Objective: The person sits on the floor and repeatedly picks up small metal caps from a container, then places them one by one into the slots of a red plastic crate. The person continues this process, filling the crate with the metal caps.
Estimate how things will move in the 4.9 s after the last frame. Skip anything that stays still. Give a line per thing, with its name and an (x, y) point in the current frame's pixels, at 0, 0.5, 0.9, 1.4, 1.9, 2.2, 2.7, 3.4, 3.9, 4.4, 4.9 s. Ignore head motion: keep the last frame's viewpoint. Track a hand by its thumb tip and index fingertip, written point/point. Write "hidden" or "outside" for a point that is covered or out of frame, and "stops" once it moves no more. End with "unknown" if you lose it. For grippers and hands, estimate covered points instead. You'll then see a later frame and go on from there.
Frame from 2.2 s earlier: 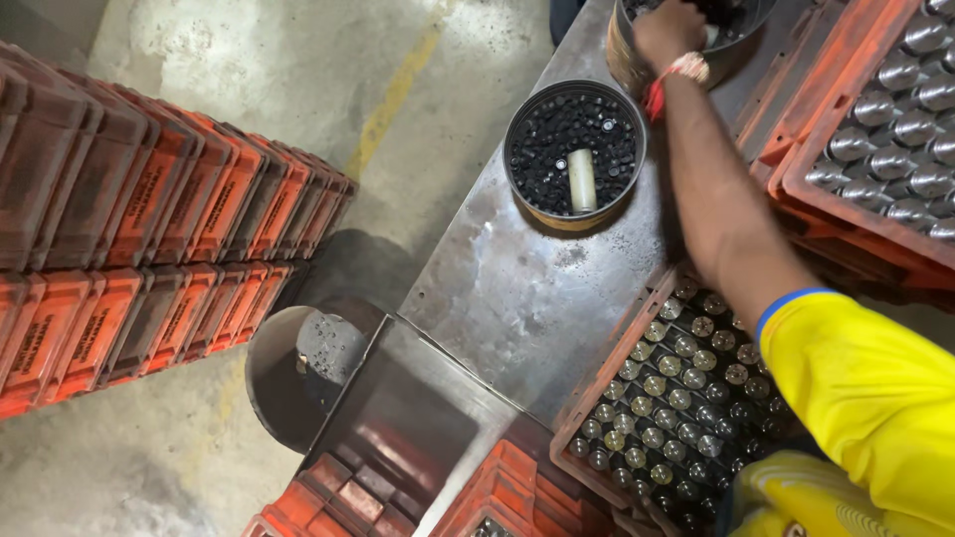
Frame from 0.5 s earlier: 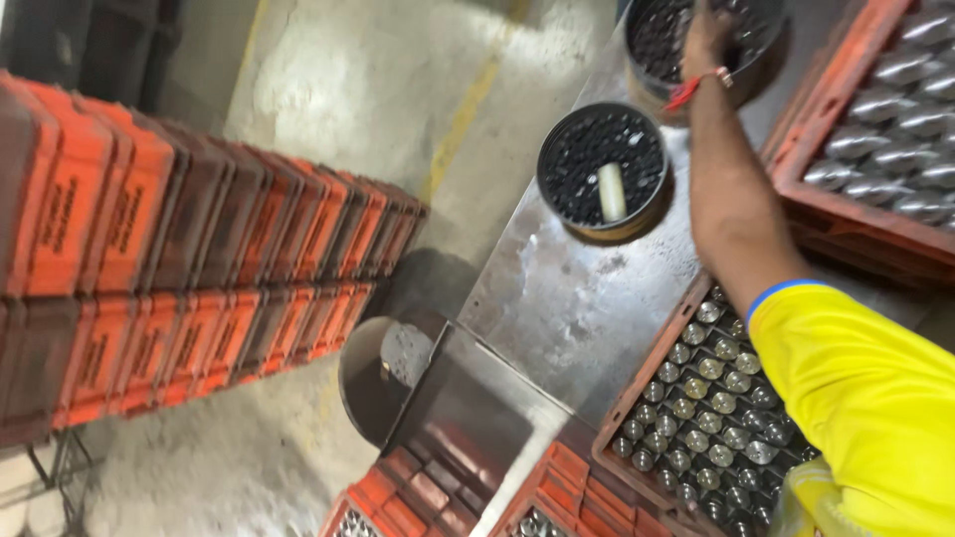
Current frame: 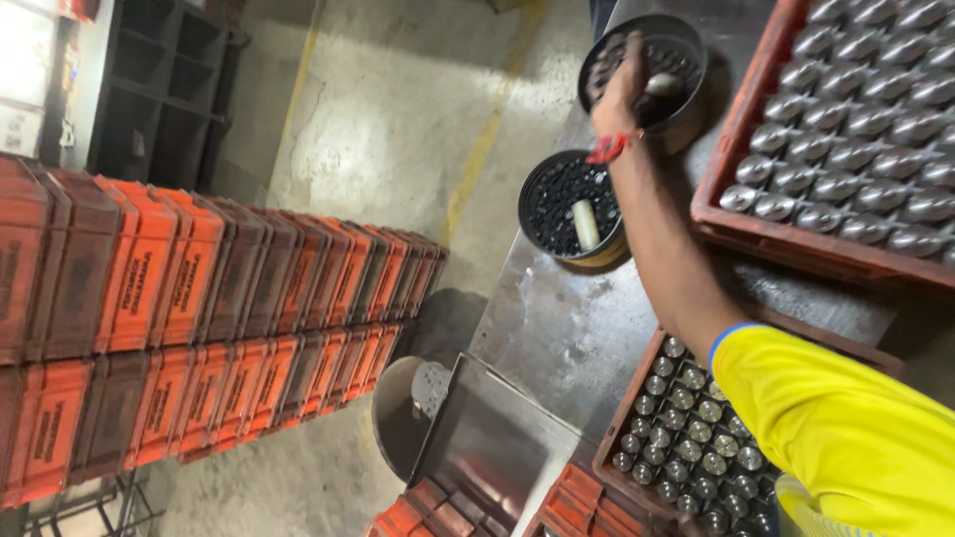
handful of small dark metal caps: (612, 72) (647, 370) (680, 495) outside outside outside (722, 535) outside outside outside outside
right hand: (642, 17)/(618, 40) (637, 325)/(631, 345) (669, 494)/(674, 502) outside outside outside outside (655, 474)/(652, 470) (642, 470)/(630, 469) (680, 489)/(645, 482) outside

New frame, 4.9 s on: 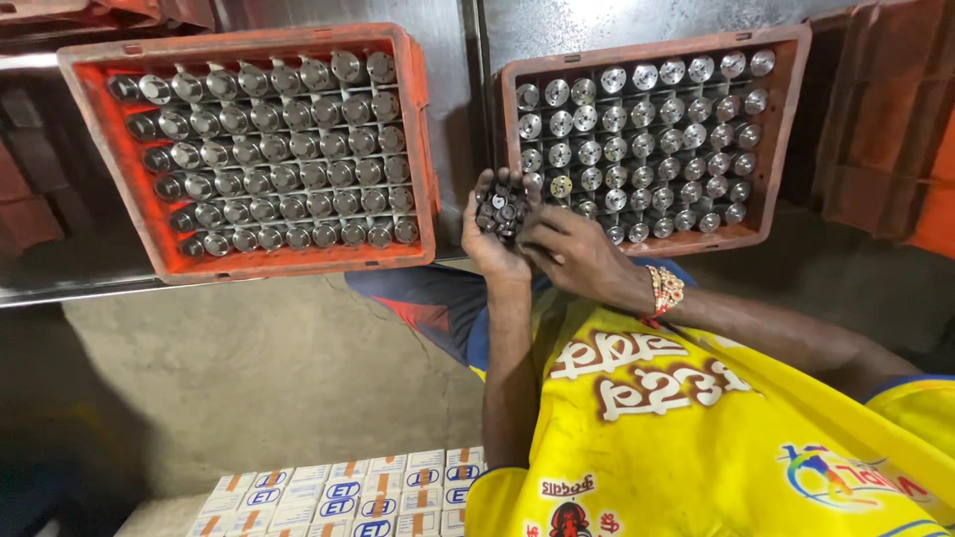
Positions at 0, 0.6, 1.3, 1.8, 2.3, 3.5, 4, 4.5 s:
right hand: (528, 255)/(519, 239) (554, 103)/(557, 87) (528, 239)/(529, 225) (589, 103)/(597, 88) (553, 174)/(554, 159) (608, 97)/(624, 88) (608, 96)/(617, 95) (622, 96)/(624, 87)

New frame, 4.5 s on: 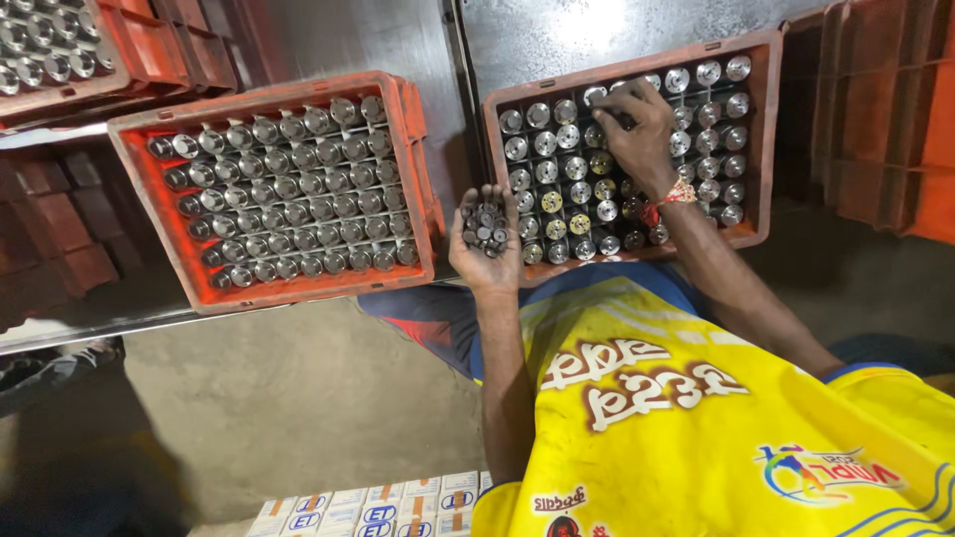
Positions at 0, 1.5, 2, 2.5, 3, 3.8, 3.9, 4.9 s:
handful of small dark metal caps: (485, 227) (492, 216) (506, 215) (509, 214) (516, 205) (516, 206) (517, 206) (521, 212)
left hand: (458, 211)/(471, 192) (465, 204)/(479, 184) (478, 199)/(496, 172) (486, 196)/(504, 175) (489, 191)/(507, 171) (492, 195)/(511, 175) (491, 194)/(511, 175) (499, 196)/(519, 167)
right hand: (599, 112)/(600, 103) (612, 118)/(617, 109) (549, 205)/(547, 191) (629, 116)/(640, 112) (633, 107)/(638, 97) (644, 138)/(655, 135) (665, 103)/(679, 100) (564, 194)/(567, 179)

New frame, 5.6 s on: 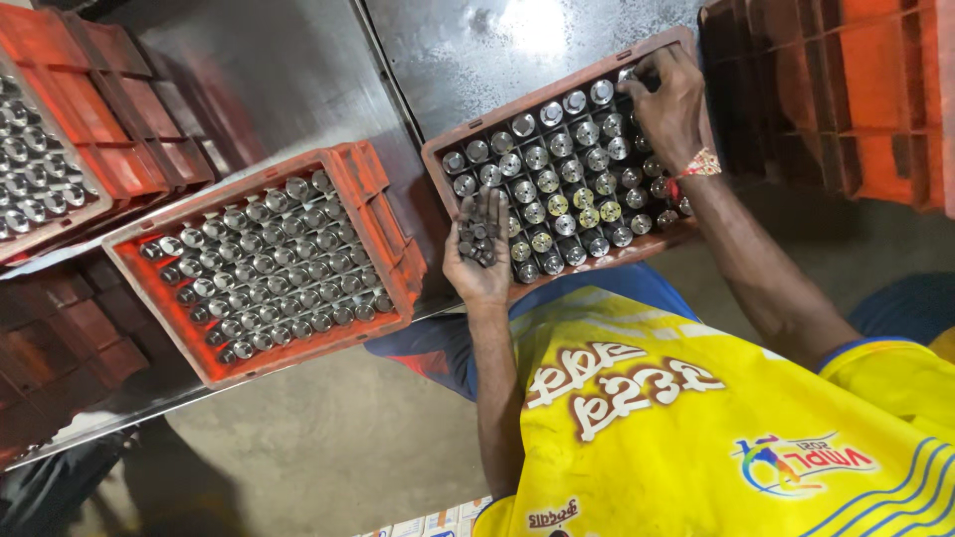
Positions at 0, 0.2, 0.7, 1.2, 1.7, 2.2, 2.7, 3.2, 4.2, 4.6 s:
handful of small dark metal caps: (477, 237) (475, 241) (484, 241) (486, 242) (487, 242) (482, 242) (480, 242) (484, 251) (454, 268) (453, 269)
left hand: (451, 227)/(466, 201) (449, 227)/(463, 201) (456, 226)/(471, 195) (462, 224)/(481, 193) (464, 224)/(483, 196) (457, 227)/(475, 200) (455, 228)/(473, 200) (460, 232)/(476, 203) (431, 259)/(440, 235) (431, 259)/(440, 236)
right hand: (624, 81)/(642, 75) (618, 85)/(637, 75) (536, 200)/(531, 189) (516, 242)/(506, 218) (540, 228)/(536, 215) (669, 69)/(673, 67) (652, 106)/(649, 93) (494, 241)/(483, 227) (483, 166)/(482, 163) (473, 181)/(473, 174)

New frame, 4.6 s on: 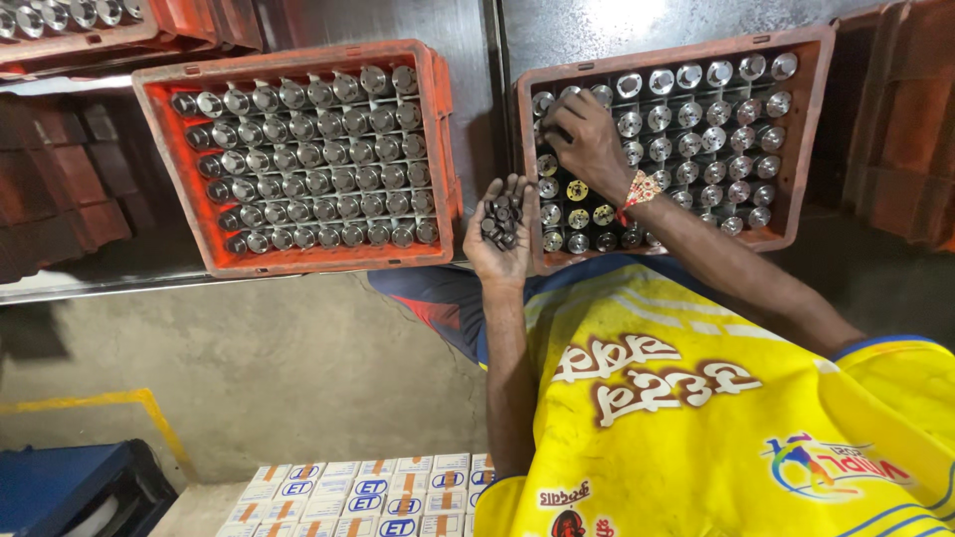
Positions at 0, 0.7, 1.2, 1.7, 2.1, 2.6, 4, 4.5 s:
handful of small dark metal caps: (501, 221) (506, 217) (518, 214) (509, 217) (509, 214) (522, 217) (520, 218) (535, 211)
left hand: (480, 204)/(498, 182) (483, 199)/(502, 168) (495, 197)/(516, 173) (488, 199)/(506, 176) (488, 197)/(506, 175) (499, 194)/(521, 163) (502, 195)/(524, 167) (518, 188)/(544, 164)
right hand: (546, 135)/(551, 126) (532, 218)/(537, 197) (555, 210)/(558, 199) (581, 133)/(587, 126) (581, 154)/(574, 136) (543, 205)/(536, 186) (554, 212)/(552, 193) (563, 231)/(562, 210)

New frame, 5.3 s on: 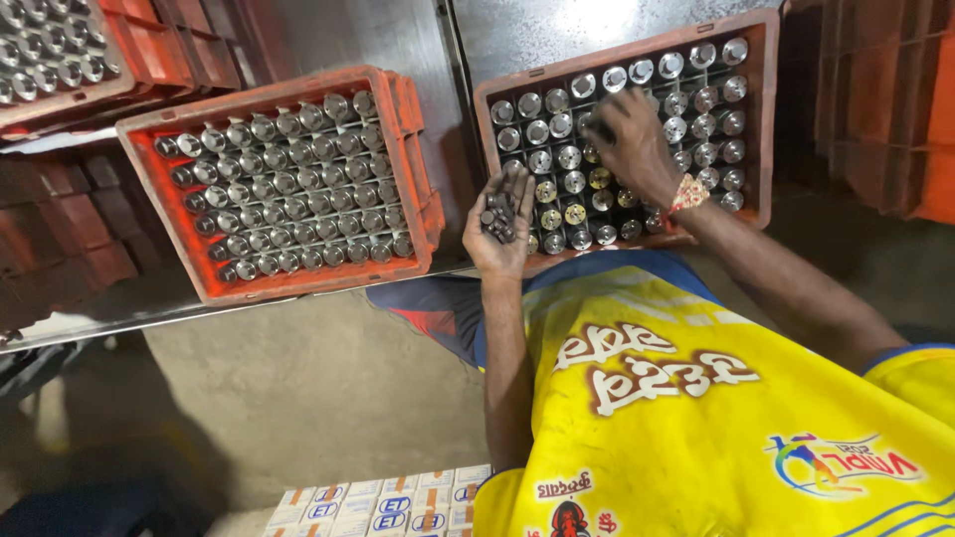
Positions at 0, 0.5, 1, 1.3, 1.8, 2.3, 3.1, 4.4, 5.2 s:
handful of small dark metal caps: (500, 215) (510, 224) (526, 221) (517, 214) (515, 217) (520, 220) (522, 214) (520, 214) (525, 222)
left hand: (479, 196)/(499, 174) (491, 196)/(506, 170) (505, 191)/(519, 177) (501, 194)/(523, 177) (497, 195)/(519, 170) (501, 199)/(528, 178) (503, 194)/(528, 175) (506, 191)/(533, 169) (512, 194)/(541, 175)
right hand: (585, 135)/(595, 123) (522, 203)/(516, 185) (547, 195)/(553, 182) (608, 121)/(625, 112) (553, 209)/(551, 194) (548, 239)/(546, 222) (630, 139)/(628, 125) (660, 147)/(664, 126) (699, 105)/(715, 100)

